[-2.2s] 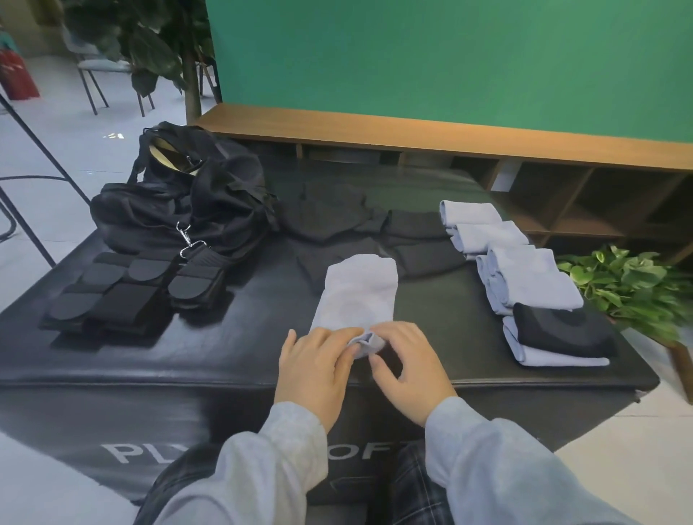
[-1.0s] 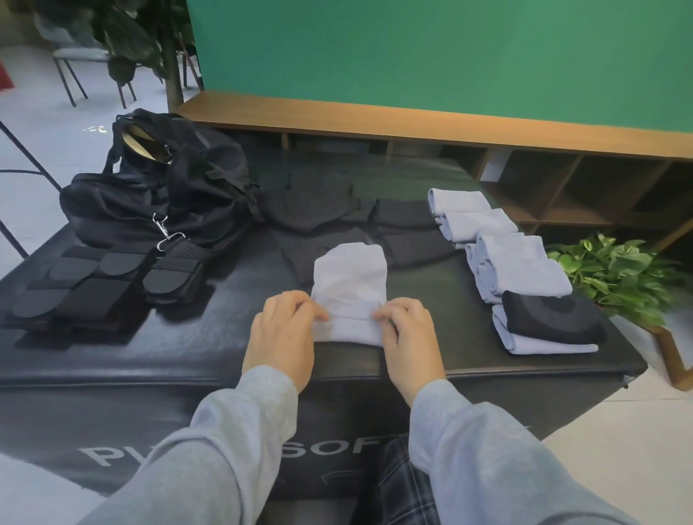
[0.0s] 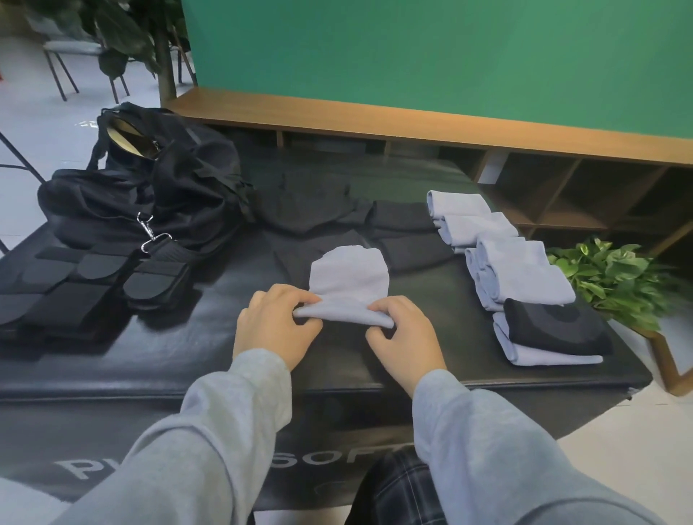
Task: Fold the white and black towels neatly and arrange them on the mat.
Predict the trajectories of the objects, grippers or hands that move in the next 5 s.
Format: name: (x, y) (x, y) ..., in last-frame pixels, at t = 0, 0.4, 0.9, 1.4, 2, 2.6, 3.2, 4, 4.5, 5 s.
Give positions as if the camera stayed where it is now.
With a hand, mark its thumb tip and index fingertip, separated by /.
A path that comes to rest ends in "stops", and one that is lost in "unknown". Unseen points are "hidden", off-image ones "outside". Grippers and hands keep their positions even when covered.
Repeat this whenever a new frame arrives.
light grey towel: (349, 287) (348, 293) (346, 302) (347, 298) (347, 294) (348, 301) (348, 302) (347, 308) (349, 313) (376, 309)
left hand: (311, 310)/(319, 299) (317, 302)/(307, 316) (310, 294)/(293, 291) (338, 318)/(329, 292) (314, 306)/(314, 282) (315, 295)/(310, 282) (316, 296)/(310, 280) (311, 293)/(312, 270) (320, 303)/(336, 298) (326, 302)/(323, 272)
right hand: (375, 327)/(364, 318) (381, 316)/(376, 317) (383, 313)/(387, 296) (365, 326)/(364, 302) (373, 312)/(371, 298) (377, 303)/(378, 296) (374, 307)/(379, 298) (377, 303)/(378, 279) (365, 321)/(366, 310) (377, 330)/(363, 332)

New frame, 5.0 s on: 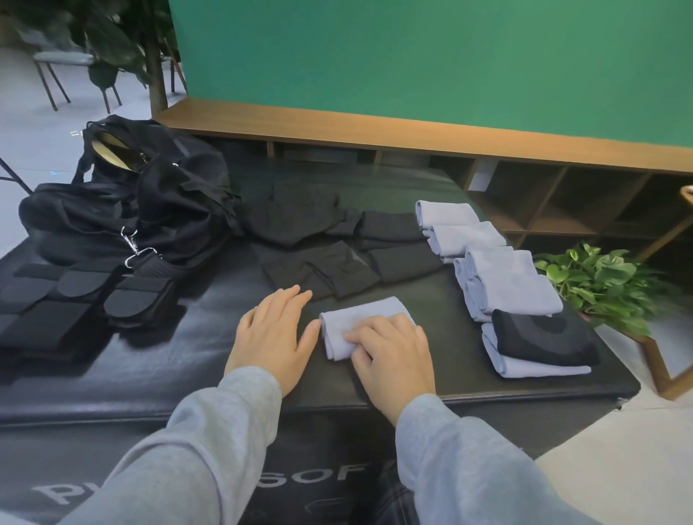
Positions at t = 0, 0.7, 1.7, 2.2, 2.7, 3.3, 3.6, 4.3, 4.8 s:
light grey towel: (363, 324) (412, 285) stops
black towel with round patch: (322, 270) (322, 270) (310, 302) (309, 313) (298, 306) (300, 304) (303, 311) stops
left hand: (312, 317)/(309, 286) (335, 334)/(349, 290) (303, 311)/(295, 298) (298, 327)/(294, 311) (300, 334)/(293, 303) (289, 333)/(289, 327) (303, 333)/(292, 321) (279, 322)/(280, 313) (290, 329)/(278, 316)
right hand: (364, 345)/(350, 347) (391, 318)/(406, 287) (387, 333)/(384, 319) (357, 349)/(345, 316) (311, 335)/(306, 324) (337, 327)/(330, 310) (329, 328)/(323, 317) (321, 328)/(325, 327) (332, 320)/(329, 314)

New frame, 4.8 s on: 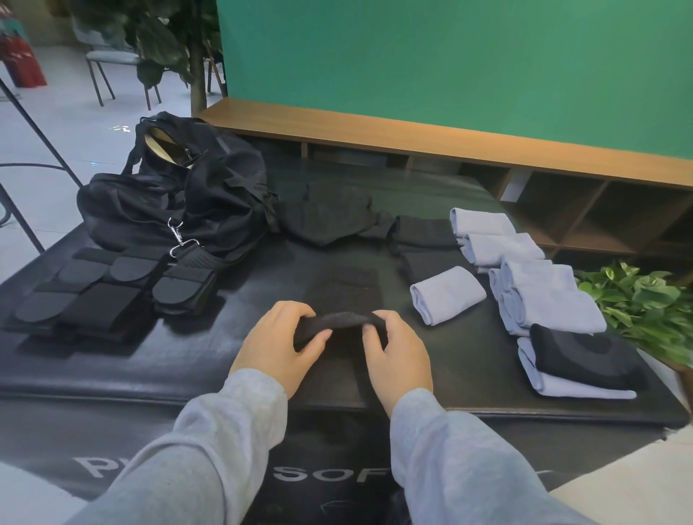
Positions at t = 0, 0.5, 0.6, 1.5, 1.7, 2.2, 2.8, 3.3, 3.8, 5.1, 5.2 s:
left hand: (326, 327)/(314, 314) (306, 310)/(300, 302) (301, 308)/(299, 301) (310, 310)/(296, 314) (312, 310)/(301, 295) (317, 313)/(303, 289) (317, 319)/(305, 280) (313, 310)/(304, 285) (330, 313)/(325, 294) (335, 330)/(327, 329) (330, 324)/(325, 324)
right hand: (367, 321)/(364, 315) (370, 315)/(374, 308) (371, 315)/(375, 309) (367, 316)/(377, 311) (366, 317)/(377, 312) (361, 324)/(360, 311) (370, 345)/(349, 327) (359, 330)/(354, 315) (365, 330)/(366, 332) (364, 344)/(363, 326) (366, 344)/(364, 324)

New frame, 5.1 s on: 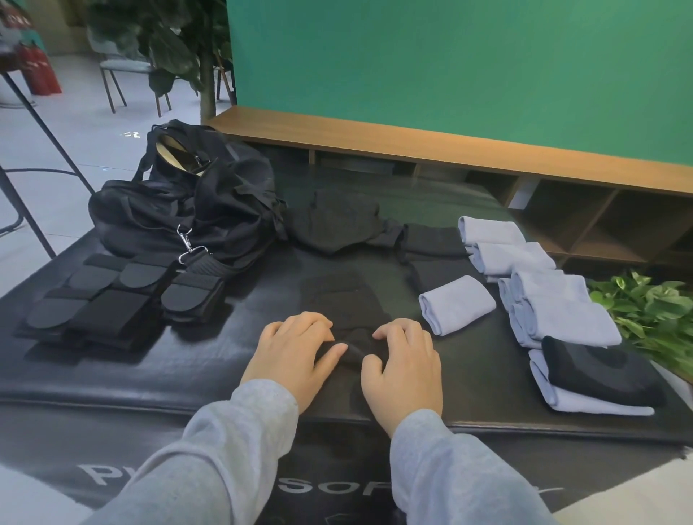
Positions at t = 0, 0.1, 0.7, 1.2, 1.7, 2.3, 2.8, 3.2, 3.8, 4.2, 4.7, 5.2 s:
black towel with round patch: (346, 322) (347, 321) (344, 322) (343, 321) (336, 318) (342, 309) (342, 307) (342, 307) (344, 308) (344, 310) (343, 315) (348, 322)
left hand: (343, 340)/(335, 338) (338, 334)/(333, 333) (343, 355)/(344, 322) (314, 339)/(323, 329) (308, 313)/(301, 313) (312, 322)/(318, 308) (311, 326)/(322, 299) (307, 331)/(319, 298) (312, 330)/(321, 298) (314, 329)/(322, 298) (304, 329)/(320, 303) (321, 333)/(323, 310)
right hand: (373, 354)/(372, 336) (374, 354)/(372, 334) (373, 355)/(366, 329) (372, 345)/(371, 332) (373, 324)/(385, 324) (384, 324)/(387, 331) (372, 334)/(369, 307) (373, 338)/(368, 309) (372, 338)/(368, 309) (374, 338)/(369, 310) (373, 336)/(369, 315) (378, 331)/(377, 322)

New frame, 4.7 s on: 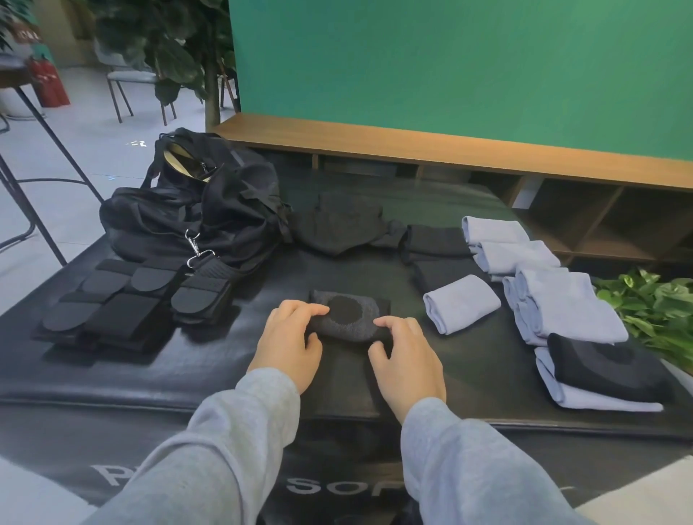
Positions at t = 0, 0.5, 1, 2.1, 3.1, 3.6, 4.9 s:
light grey towel: (461, 303) (461, 303) (461, 303) (461, 303) (461, 303) (448, 317) (479, 310)
black towel with round patch: (349, 315) (353, 321) (353, 341) (496, 345) (443, 261) (449, 263) (449, 263)
left hand: (310, 329)/(325, 304) (327, 333)/(329, 310) (330, 314)/(319, 306) (464, 315)/(450, 315) (428, 265)/(434, 259) (437, 273)/(443, 264) (353, 315)/(339, 274)
right hand: (378, 335)/(375, 315) (383, 331)/(382, 321) (380, 324)/(392, 317) (532, 336)/(543, 330) (469, 266)/(461, 261) (455, 287)/(448, 288) (374, 318)/(376, 284)

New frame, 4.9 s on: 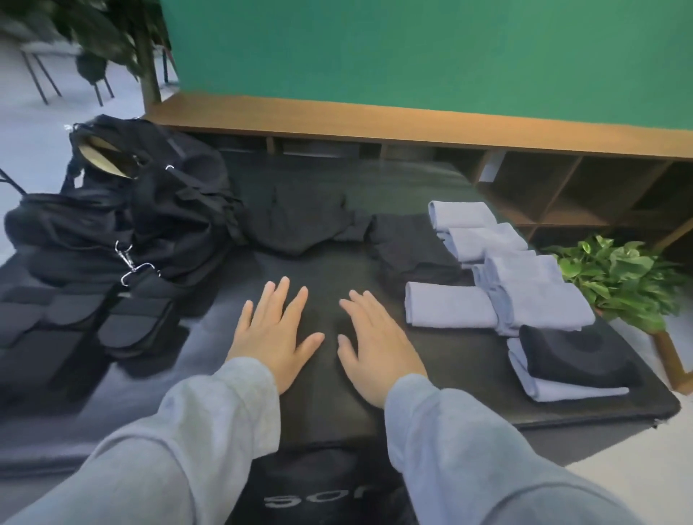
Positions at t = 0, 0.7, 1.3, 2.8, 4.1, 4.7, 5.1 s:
black towel: (295, 229) (292, 227) (291, 307) (323, 323) (323, 318) (323, 311) (324, 311)
left hand: (319, 324)/(301, 279) (319, 271)/(312, 244) (272, 365)/(285, 349) (309, 364)/(313, 359) (284, 337)/(293, 331) (287, 346)/(299, 318) (293, 335)/(291, 325)
right hand: (342, 326)/(342, 287) (354, 310)/(348, 292) (346, 341)/(341, 316) (353, 350)/(349, 342) (366, 343)/(353, 339) (357, 348)/(343, 323) (351, 337)/(346, 327)

